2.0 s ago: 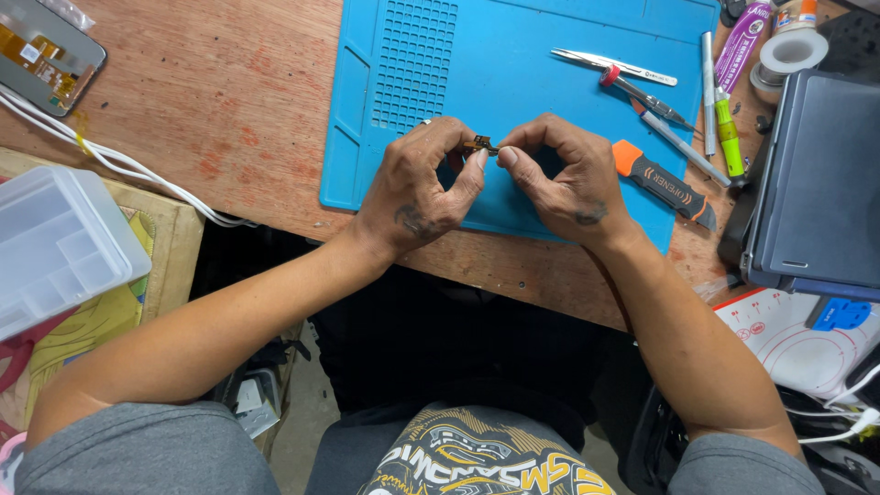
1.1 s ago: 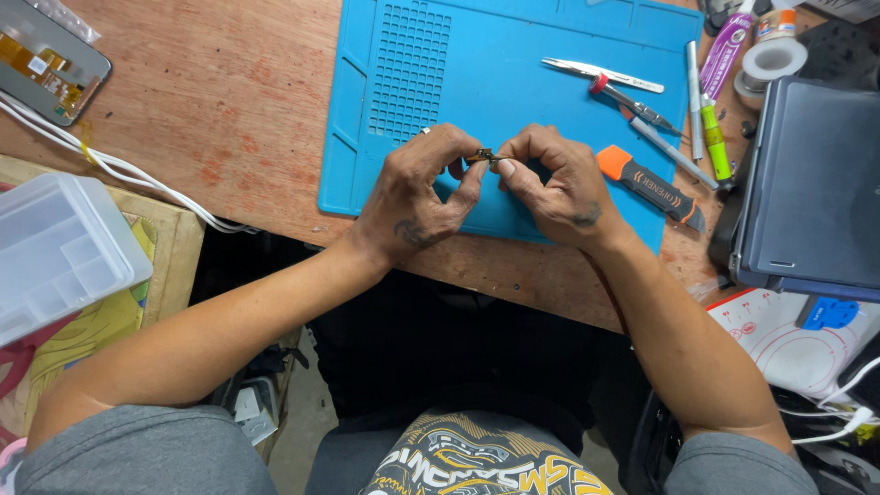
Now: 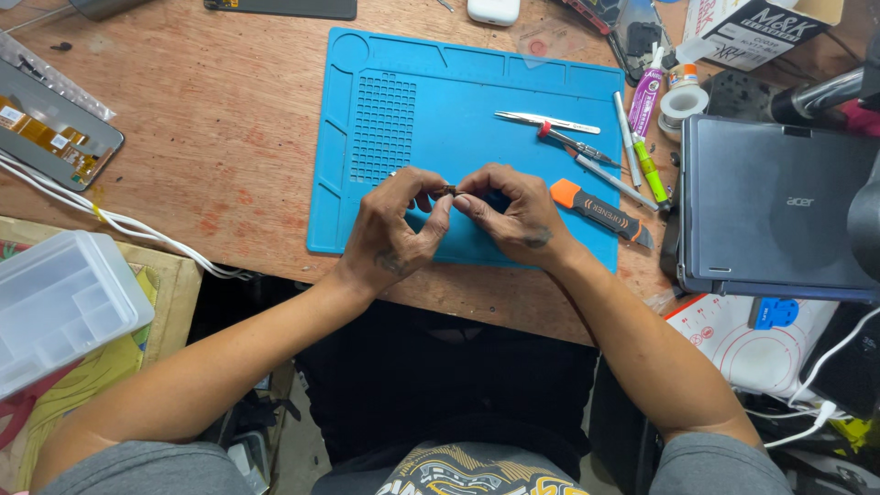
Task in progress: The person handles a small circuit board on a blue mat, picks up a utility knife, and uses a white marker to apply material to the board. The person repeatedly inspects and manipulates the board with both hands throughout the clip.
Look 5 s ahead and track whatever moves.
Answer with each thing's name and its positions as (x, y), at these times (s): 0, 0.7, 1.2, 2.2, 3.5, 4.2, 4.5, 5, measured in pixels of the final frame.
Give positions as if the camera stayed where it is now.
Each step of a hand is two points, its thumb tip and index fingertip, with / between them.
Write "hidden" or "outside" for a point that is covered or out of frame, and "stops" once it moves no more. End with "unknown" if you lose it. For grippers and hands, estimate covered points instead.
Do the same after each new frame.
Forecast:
left hand: (448, 199)/(440, 193) (451, 198)/(441, 172) (451, 201)/(439, 176) (450, 202)/(437, 182) (448, 203)/(438, 194) stops
right hand: (455, 206)/(458, 195) (465, 191)/(462, 178) (465, 198)/(466, 182) (464, 199)/(464, 183) (460, 205)/(467, 195) stops

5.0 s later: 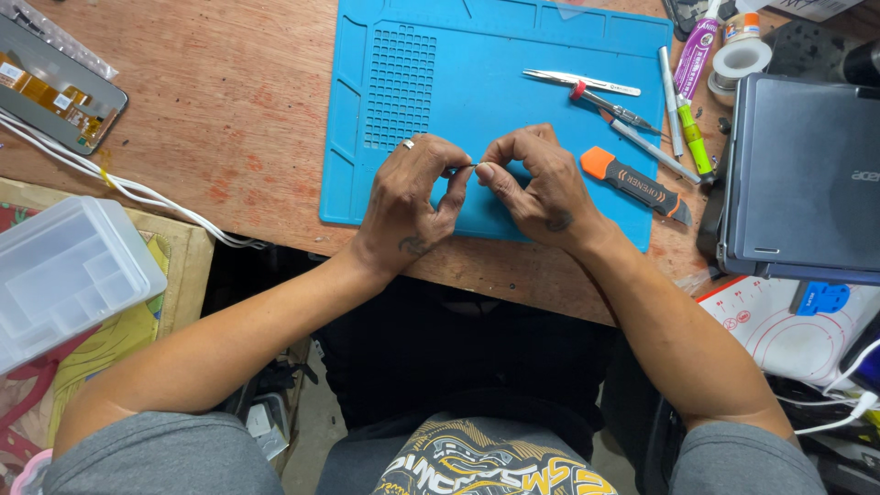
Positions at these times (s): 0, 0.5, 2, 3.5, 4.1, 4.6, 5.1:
small black and gold circuit board: (473, 165) (472, 166) (484, 140) (486, 150) (486, 151) (478, 150) (473, 149)
left hand: (472, 170)/(460, 164) (471, 169)/(462, 164) (460, 153)/(456, 149) (469, 156)/(459, 152) (473, 163)/(462, 135) (465, 157)/(455, 144) (472, 162)/(454, 147)
right hand: (477, 175)/(488, 169) (480, 172)/(490, 170) (493, 153)/(502, 145) (511, 143)/(493, 169) (518, 139)/(495, 173) (499, 156)/(476, 160) (490, 166)/(482, 147)

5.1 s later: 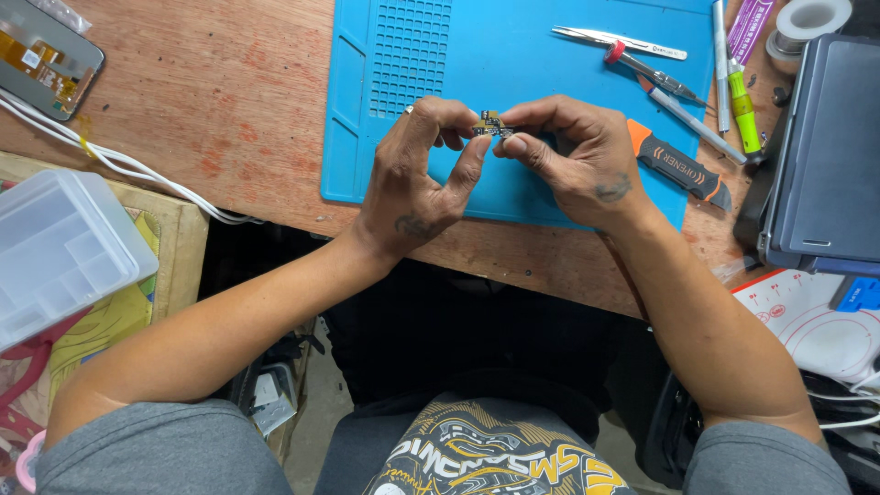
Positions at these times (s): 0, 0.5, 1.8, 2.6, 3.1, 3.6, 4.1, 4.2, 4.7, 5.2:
left hand: (489, 142)/(469, 124) (487, 142)/(466, 122) (473, 136)/(464, 135) (473, 142)/(465, 137) (471, 140)/(463, 135) (470, 142)/(462, 137) (469, 142)/(464, 139) (469, 143)/(464, 140) (473, 141)/(462, 141) (467, 139)/(459, 136)

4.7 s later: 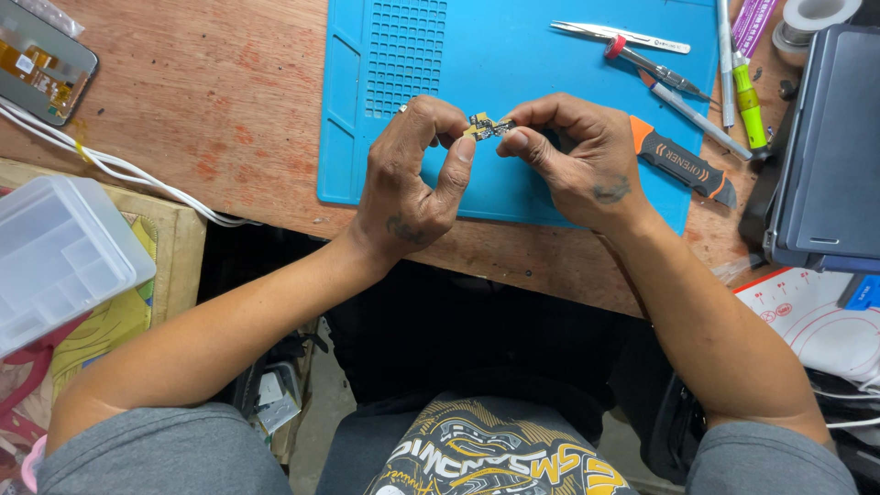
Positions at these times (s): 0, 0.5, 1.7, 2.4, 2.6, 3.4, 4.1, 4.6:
small black and gold circuit board: (485, 128) (484, 128) (482, 134) (477, 132) (474, 137) (465, 130) (463, 140) (464, 140)
silver-white craft knife: (726, 63) (726, 63) (726, 63) (726, 63) (726, 63) (726, 63) (726, 63) (702, 46)
left hand: (470, 140)/(459, 140) (463, 138)/(455, 135) (464, 142)/(455, 142) (455, 133)/(453, 130) (448, 126)/(448, 129) (450, 119)/(445, 131) (467, 158)/(442, 122) (471, 167)/(452, 125)
right hand: (510, 139)/(506, 126) (509, 143)/(503, 131) (508, 144)/(499, 135) (498, 156)/(497, 143) (484, 169)/(490, 152) (714, 65)/(715, 52) (695, 76)/(724, 37) (700, 73)/(712, 45)

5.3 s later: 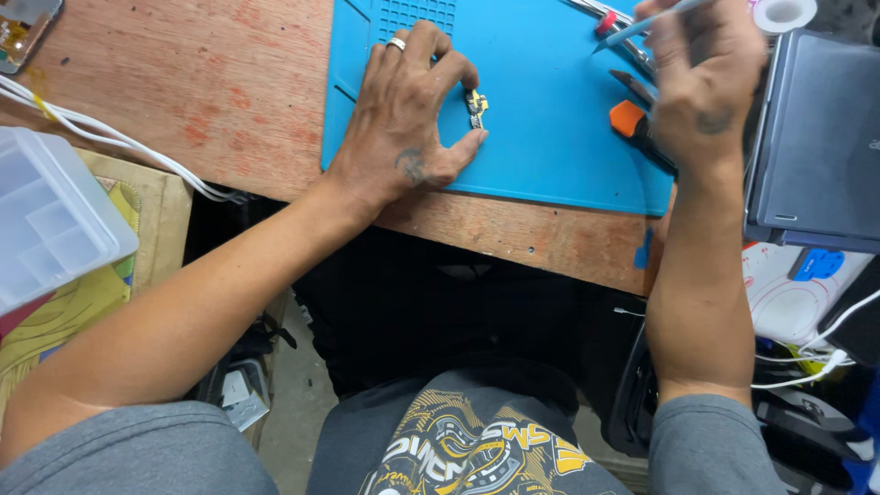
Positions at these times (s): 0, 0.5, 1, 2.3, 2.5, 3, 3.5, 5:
silver-white craft knife: (657, 18) (571, 144) (564, 164) (553, 167) (550, 167) (552, 166) (552, 161) (553, 168)
left hand: (479, 139)/(464, 87) (475, 101)/(465, 88) (467, 113)/(469, 106) (477, 119)/(457, 119) (478, 119)/(455, 121) (471, 120)/(451, 125) (472, 120)/(451, 124) (473, 120)/(454, 119)
right hand: (669, 23)/(668, 14) (533, 128)/(541, 108) (519, 150)/(530, 132) (505, 158)/(524, 151) stops

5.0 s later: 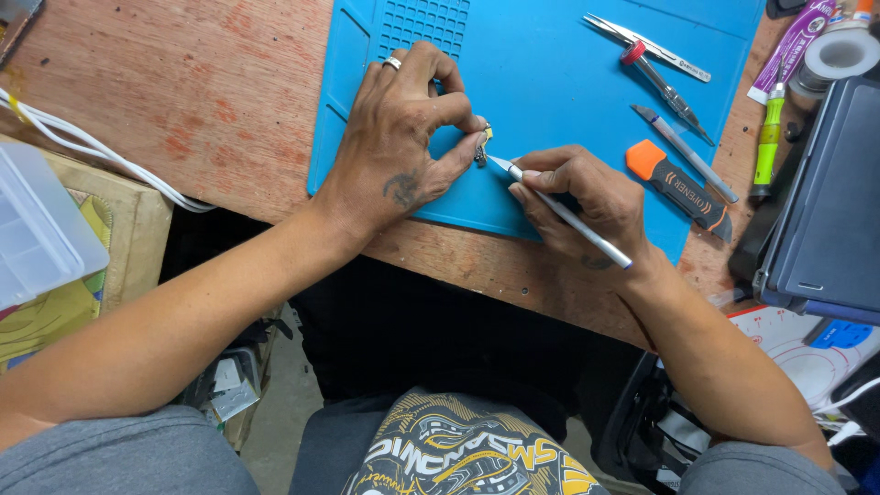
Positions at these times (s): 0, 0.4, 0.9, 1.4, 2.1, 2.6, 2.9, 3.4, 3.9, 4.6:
silver-white craft knife: (564, 213) (567, 210) (567, 210) (587, 197) (590, 185) (578, 183) (575, 183) (574, 182) (596, 174) (634, 98)
left hand: (483, 144)/(463, 141) (483, 142)/(462, 141) (481, 141)/(461, 139) (482, 140)/(461, 137) (482, 141)/(466, 132) (481, 140)/(467, 134) (479, 141)/(466, 135) (478, 140)/(466, 134) (472, 134)/(472, 103) (472, 138)/(461, 120)
right hand: (512, 187)/(539, 184) (516, 183)/(537, 175) (510, 194)/(522, 175) (533, 180)/(546, 163) (539, 179)/(558, 172) (531, 173)/(557, 173) (530, 176)/(553, 174) (528, 175)/(552, 175) (543, 162)/(569, 148) (652, 109)/(623, 71)

